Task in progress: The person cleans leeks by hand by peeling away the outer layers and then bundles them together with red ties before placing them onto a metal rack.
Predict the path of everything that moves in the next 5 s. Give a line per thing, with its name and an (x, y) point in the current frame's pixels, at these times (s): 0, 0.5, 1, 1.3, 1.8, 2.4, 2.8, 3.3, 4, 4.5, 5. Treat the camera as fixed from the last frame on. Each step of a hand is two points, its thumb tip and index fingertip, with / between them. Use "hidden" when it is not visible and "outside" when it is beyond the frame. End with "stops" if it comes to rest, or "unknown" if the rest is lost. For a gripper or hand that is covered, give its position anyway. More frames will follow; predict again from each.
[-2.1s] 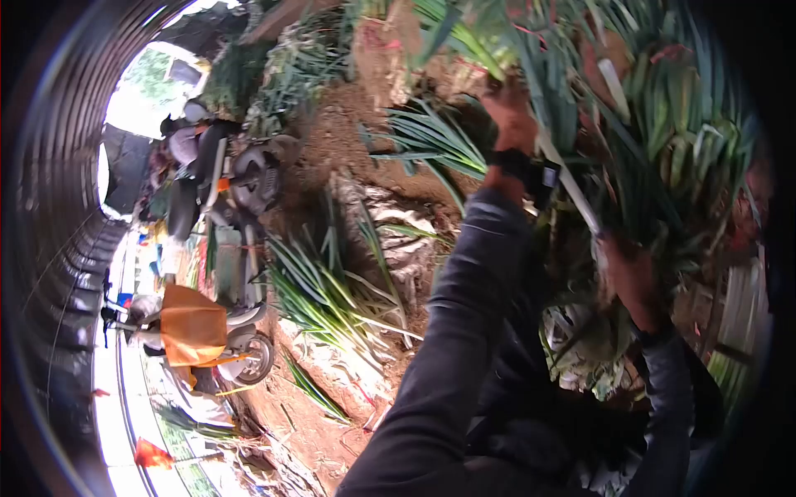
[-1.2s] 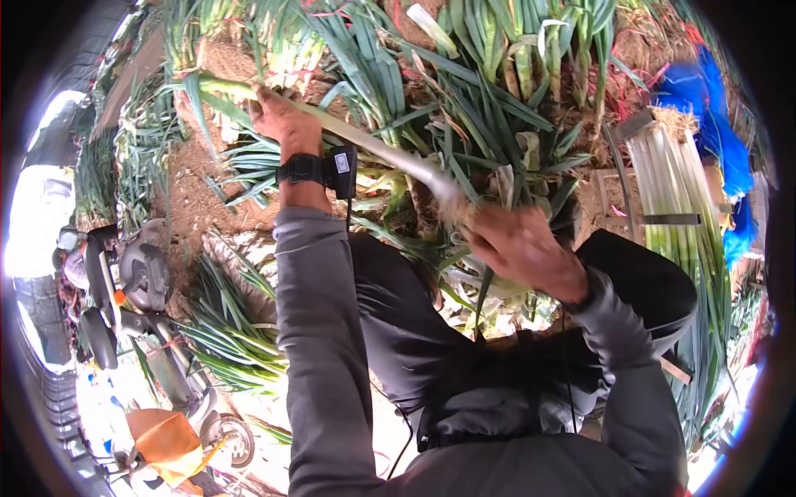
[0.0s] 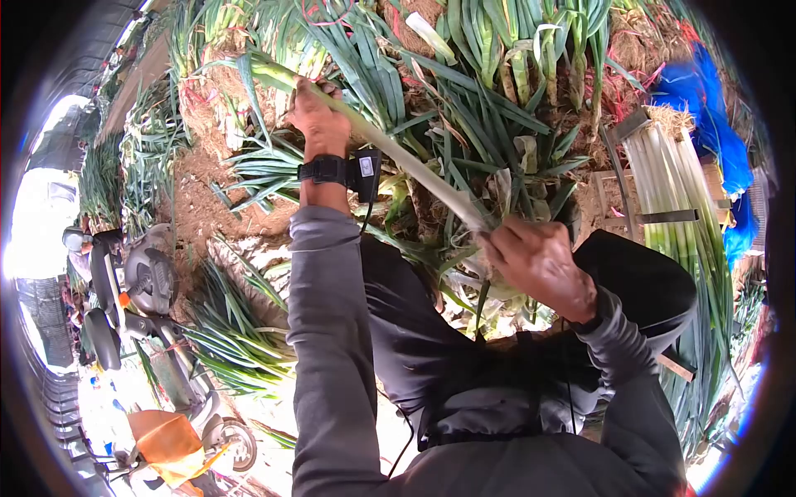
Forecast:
long slender leek: (367, 129) (341, 130) (319, 119) (371, 89) (396, 81) (375, 108) (401, 97) (434, 104) (433, 122) (354, 132) (342, 83)
left hand: (291, 79)/(303, 81) (257, 84)/(276, 77) (254, 80)/(268, 73) (318, 47)/(328, 43) (376, 48)/(359, 48) (309, 50)/(297, 56) (360, 44)/(364, 46) (398, 52)/(409, 49) (411, 57)/(385, 53) (300, 64)/(284, 67) (337, 57)/(308, 57)
right hand: (489, 246)/(507, 249) (495, 187)/(480, 162) (549, 154)/(534, 150) (471, 122)/(470, 109) (410, 100)/(420, 85) (506, 207)/(510, 206) (468, 120)/(469, 117) (423, 87)/(430, 72) (430, 91)/(438, 88) (518, 197)/(518, 188) (412, 146)/(410, 125)

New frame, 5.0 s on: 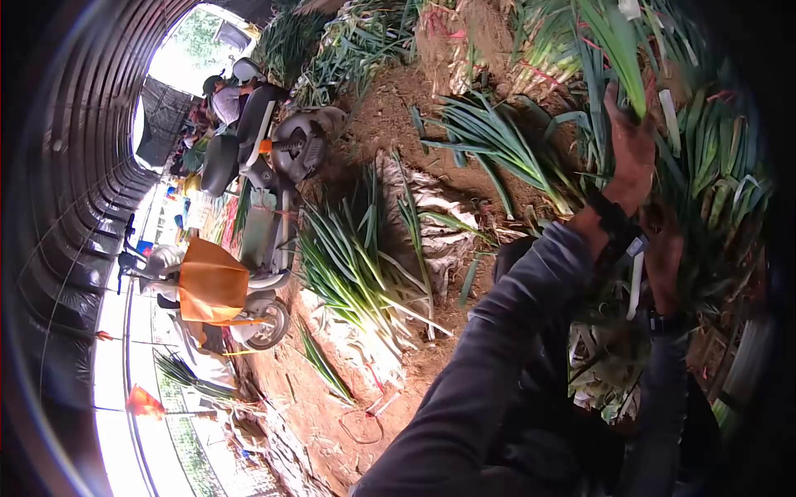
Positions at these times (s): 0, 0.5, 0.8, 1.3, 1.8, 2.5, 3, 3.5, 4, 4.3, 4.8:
long slender leek: (644, 130) (668, 171) (670, 177) (659, 178) (640, 171) (568, 147) (602, 163) (650, 192) (645, 135) (691, 163) hidden
left hand: (654, 110)/(629, 87) (670, 122)/(676, 115) (671, 127)/(669, 116) (657, 110)/(647, 103) (598, 75)/(598, 77) (521, 86)/(527, 89) (539, 71)/(550, 77) (598, 94)/(603, 99) (594, 77)/(603, 84) (646, 100)/(650, 109) (710, 170)/(712, 179)
right hand: (646, 212)/(653, 194) (676, 196)/(671, 195) (676, 204)/(682, 198) (676, 212)/(680, 204) (684, 311)/(685, 312) unknown

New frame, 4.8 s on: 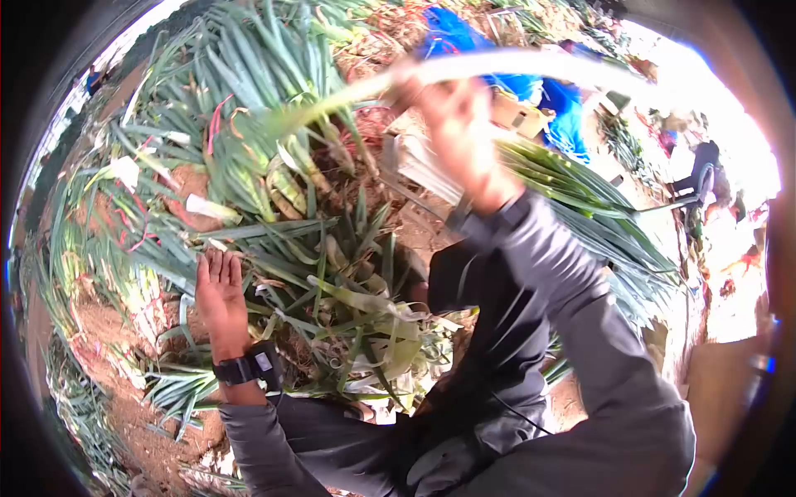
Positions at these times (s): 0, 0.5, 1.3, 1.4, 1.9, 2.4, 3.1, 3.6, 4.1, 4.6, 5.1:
long slender leek: (417, 75) (514, 147) hidden hidden hidden hidden hidden hidden hidden hidden hidden
thick leek with broad leaves: (215, 340) (215, 340) (215, 340) (215, 340) (194, 327) (167, 324) (212, 304) (208, 299) (178, 340) (176, 314) (171, 325)
left hand: (199, 258)/(212, 251) (237, 252)/(247, 248) (141, 356)/(146, 343) (140, 369)/(144, 356) (136, 379)/(140, 367) (163, 314)/(173, 311) (174, 279)/(172, 267) (180, 297)/(162, 280) (130, 326)/(135, 325) (137, 308)/(141, 293) (146, 292)/(157, 269)
right hand: (394, 83)/(389, 84) (524, 147)/(525, 143) (235, 316)/(247, 312) (251, 350)/(262, 339) (247, 331)/(254, 331) (273, 311)/(272, 329) (256, 318)/(253, 296) (252, 311)/(253, 311) (319, 324)/(327, 332) (216, 301)/(215, 286) (177, 305)/(181, 290)

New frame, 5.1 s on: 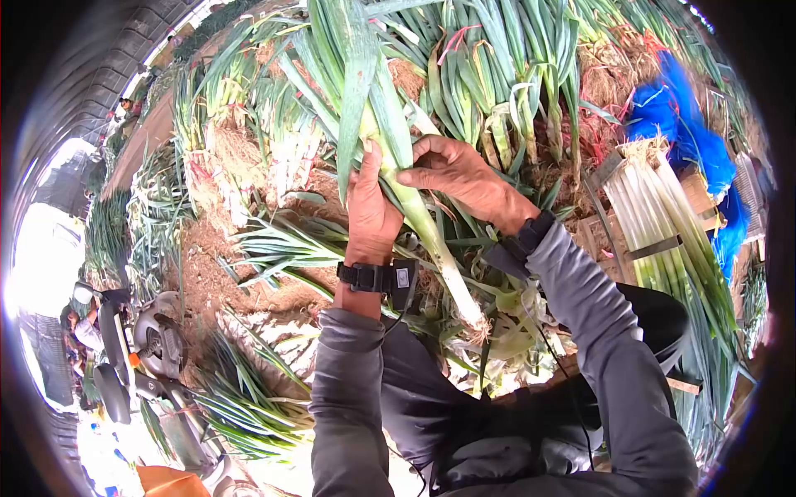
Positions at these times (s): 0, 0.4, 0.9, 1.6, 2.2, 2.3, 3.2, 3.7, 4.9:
thick leek with broad leaves: (404, 193) (388, 195) (384, 195) (412, 209) (363, 197) (359, 213) (390, 198) (350, 214) (339, 225)
left hand: (368, 143)/(387, 130) (344, 146)/(344, 143) (346, 154)/(331, 144) (377, 154)/(382, 145) (327, 158)/(330, 155) (308, 164)/(310, 163) (358, 144)/(349, 137) (298, 170)/(288, 174) (261, 179)/(286, 169)
right hand: (404, 177)/(410, 166) (460, 183)/(455, 182) (451, 245)/(453, 216) (412, 197)/(412, 185) (464, 229)/(462, 225) (478, 273)/(480, 266) (438, 226)/(431, 223) (508, 298)/(505, 305) (425, 284)/(432, 270)

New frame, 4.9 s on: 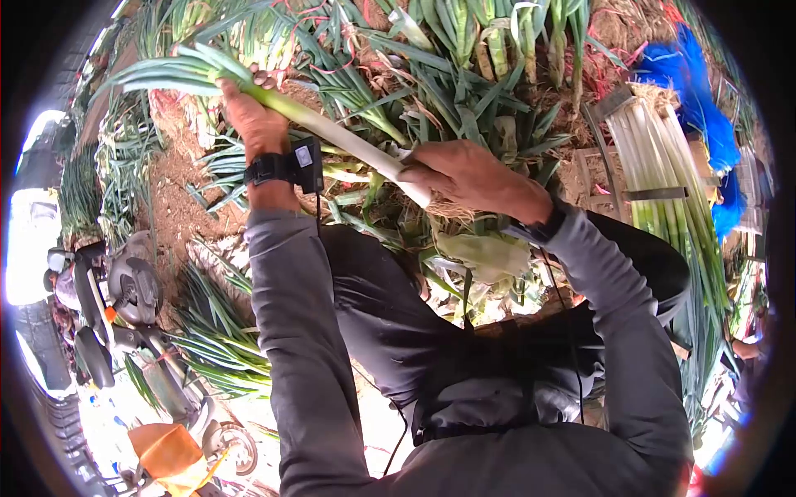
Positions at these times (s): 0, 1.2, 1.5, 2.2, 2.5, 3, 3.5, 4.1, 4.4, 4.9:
thick leek with broad leaves: (305, 118) (305, 110) (312, 115) (411, 75) (352, 73) (367, 62) (565, 39) hidden (710, 238) (701, 196)
left hand: (217, 78)/(247, 64) (217, 96)/(235, 92) (248, 77)/(258, 85) (384, 27)/(390, 18) (310, 27)/(320, 22) (288, 38)/(310, 34) (456, 39)/(470, 35) (525, 92)/(520, 91) (532, 105)/(525, 108) (550, 127)/(545, 130)
right hand: (408, 183)/(416, 169) (436, 188)/(417, 179) (514, 296)/(506, 279) (434, 1)/(436, 10) (509, 59)/(503, 70) (452, 128)/(429, 139) (541, 23)/(524, 21) unknown

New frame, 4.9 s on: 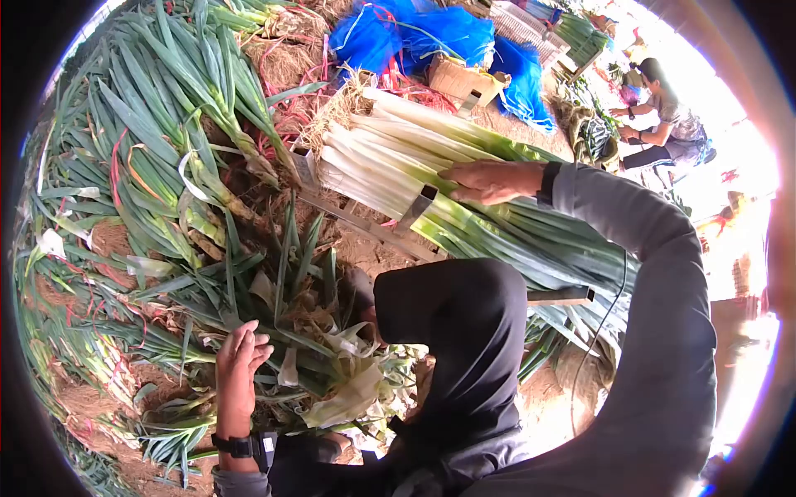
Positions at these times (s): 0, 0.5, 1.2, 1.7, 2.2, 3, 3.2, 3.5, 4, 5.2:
small thin leek: hidden hidden (166, 488) (181, 433) (156, 484) outside outside outside (155, 488) outside
left hand: (248, 334)/(255, 325) (226, 349)/(235, 333) (134, 492)/(127, 475) outside/(128, 478) (133, 470)/(129, 459) (121, 437)/(115, 425) (128, 429)/(126, 424) (124, 435)/(123, 431) (130, 426)/(132, 413) (114, 447)/(114, 427)
right hand: (457, 195)/(444, 177) (463, 186)/(439, 187) (186, 406)/(193, 401) (226, 406)/(228, 397) (206, 401)/(217, 402) (176, 441)/(159, 417) (163, 447)/(140, 436) (191, 446)/(174, 440) (226, 423)/(225, 406) (250, 446)/(237, 436)

